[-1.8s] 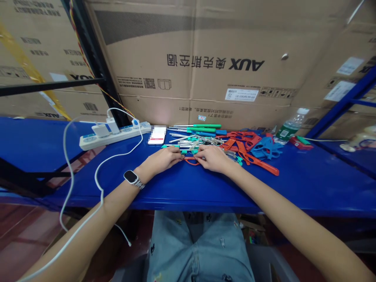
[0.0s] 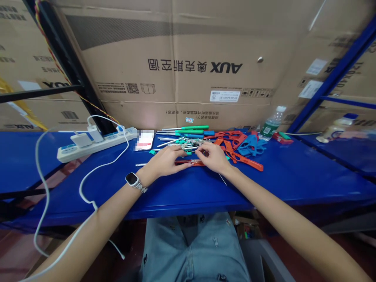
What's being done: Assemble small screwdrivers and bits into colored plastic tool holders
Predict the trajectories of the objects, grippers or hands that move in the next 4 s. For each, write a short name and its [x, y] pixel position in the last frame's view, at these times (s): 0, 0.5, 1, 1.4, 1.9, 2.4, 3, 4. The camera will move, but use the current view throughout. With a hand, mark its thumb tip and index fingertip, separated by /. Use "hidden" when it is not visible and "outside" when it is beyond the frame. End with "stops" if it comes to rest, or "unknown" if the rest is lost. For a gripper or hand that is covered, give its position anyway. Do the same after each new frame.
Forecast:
red plastic housing cover: hidden hidden hidden hidden hidden hidden [213, 146] [186, 159]
left hand: [192, 164]/[188, 160] [207, 150]/[206, 153] [170, 142]/[170, 145] [182, 147]/[182, 149] [202, 142]/[202, 145] [197, 140]/[198, 143] [206, 143]/[207, 136] [175, 153]/[173, 157]
right hand: [197, 152]/[196, 155] [219, 151]/[218, 154] [197, 151]/[197, 155] [206, 148]/[206, 152] [223, 143]/[221, 147] [223, 150]/[221, 151] [214, 142]/[209, 141] [185, 166]/[181, 157]

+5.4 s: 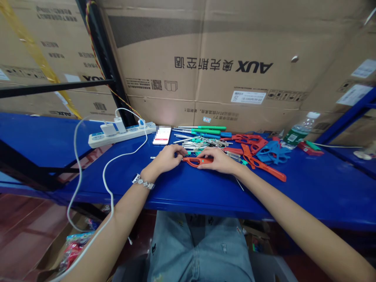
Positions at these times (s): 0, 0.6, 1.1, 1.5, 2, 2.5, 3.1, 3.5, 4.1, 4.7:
red plastic housing cover: [197, 161] [197, 160] [197, 161] [201, 162] [226, 153] [224, 151] hidden hidden [232, 159] [232, 159]
left hand: [179, 156]/[187, 156] [192, 164]/[192, 160] [197, 168]/[194, 161] [197, 169]/[194, 162] [190, 146]/[192, 145] [180, 140]/[183, 141] [193, 151]/[193, 151] [188, 145]/[189, 147] [186, 145]/[188, 146] [203, 153]/[204, 145]
right hand: [197, 168]/[196, 161] [197, 168]/[195, 161] [202, 159]/[200, 163] [202, 168]/[201, 162] [224, 157]/[221, 151] [217, 153]/[214, 149] [208, 149]/[205, 151] [200, 141]/[199, 142] [194, 138]/[194, 138] [201, 143]/[206, 151]

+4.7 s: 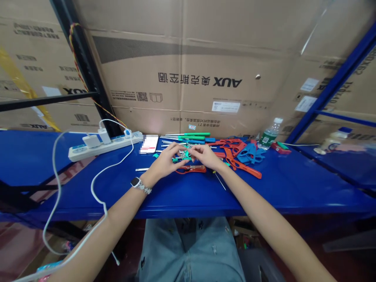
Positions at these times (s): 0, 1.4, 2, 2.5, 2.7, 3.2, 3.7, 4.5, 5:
small green plastic piece: [187, 146] [184, 149] [179, 163] [184, 164] [186, 165] [182, 169] [181, 167] [184, 165] [184, 165]
left hand: [188, 159]/[188, 152] [185, 160]/[184, 156] [178, 166]/[175, 169] [183, 167]/[180, 170] [184, 167]/[181, 171] [178, 170]/[178, 173] [180, 170]/[177, 174] [185, 163]/[183, 163] [186, 163]/[182, 162]
right hand: [185, 150]/[191, 157] [184, 150]/[189, 157] [192, 175]/[187, 171] [191, 176]/[186, 171] [191, 176]/[186, 171] [191, 177]/[186, 173] [191, 177]/[184, 173] [191, 177]/[185, 170] [187, 166]/[185, 166]

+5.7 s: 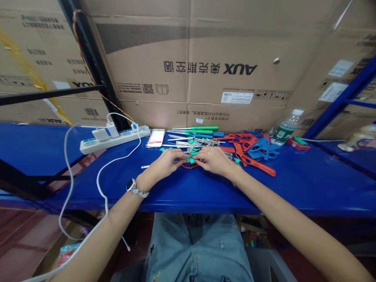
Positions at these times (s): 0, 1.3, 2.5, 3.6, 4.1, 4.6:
left hand: [186, 160]/[192, 160] [185, 161]/[189, 163] [186, 161]/[188, 161] [186, 166]/[187, 164] [186, 165]/[188, 167] [187, 165]/[189, 167]
right hand: [196, 160]/[192, 160] [200, 170]/[195, 167] [200, 170]/[195, 166] [192, 162]/[192, 162] [191, 163]/[192, 163] [193, 160]/[193, 162]

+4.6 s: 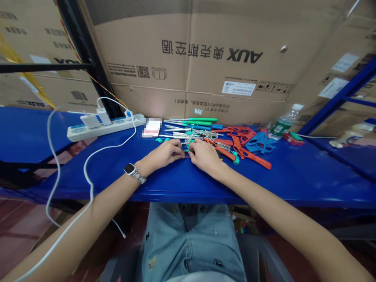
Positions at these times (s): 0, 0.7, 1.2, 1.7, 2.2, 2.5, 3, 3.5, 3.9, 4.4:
red plastic housing with metal tube: [186, 155] [187, 155] [187, 155] [187, 156] [189, 156] [188, 157] [187, 157] [190, 157] [198, 157] [198, 156]
left hand: [184, 156]/[186, 158] [186, 155]/[186, 158] [185, 156]/[187, 158] [183, 157]/[186, 155] [190, 159]/[190, 156] [184, 160]/[185, 158] [179, 158]/[184, 156] [189, 162]/[194, 153] [195, 163]/[196, 160] [194, 160]/[195, 160]
right hand: [191, 152]/[191, 153] [190, 151]/[189, 153] [191, 152]/[190, 155] [192, 156]/[187, 154] [192, 156]/[190, 154] [191, 156]/[188, 153] [191, 156]/[189, 155] [191, 157]/[191, 154] [204, 160]/[199, 154] [203, 167]/[199, 154]

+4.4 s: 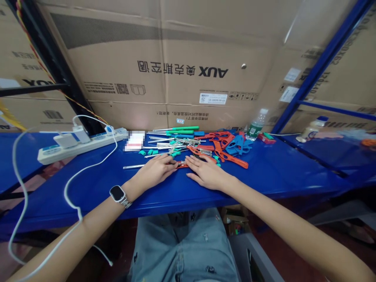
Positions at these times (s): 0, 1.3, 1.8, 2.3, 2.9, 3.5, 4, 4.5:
red plastic housing with metal tube: [181, 164] [173, 166] stops
red plastic housing cover: [199, 153] [191, 157] [184, 149] [173, 163] stops
left hand: [177, 170]/[179, 169] [170, 147]/[169, 150] [169, 147]/[169, 150] [159, 154]/[161, 158] [162, 161]/[163, 162] [163, 165]/[164, 165] [162, 167]/[163, 168] [165, 165]/[164, 165]
right hand: [187, 175]/[182, 162] [186, 156]/[186, 158] [184, 154]/[186, 156] [174, 168]/[173, 171] [172, 170]/[172, 171] [173, 165]/[174, 163] [177, 162]/[175, 162] [170, 165]/[179, 158]

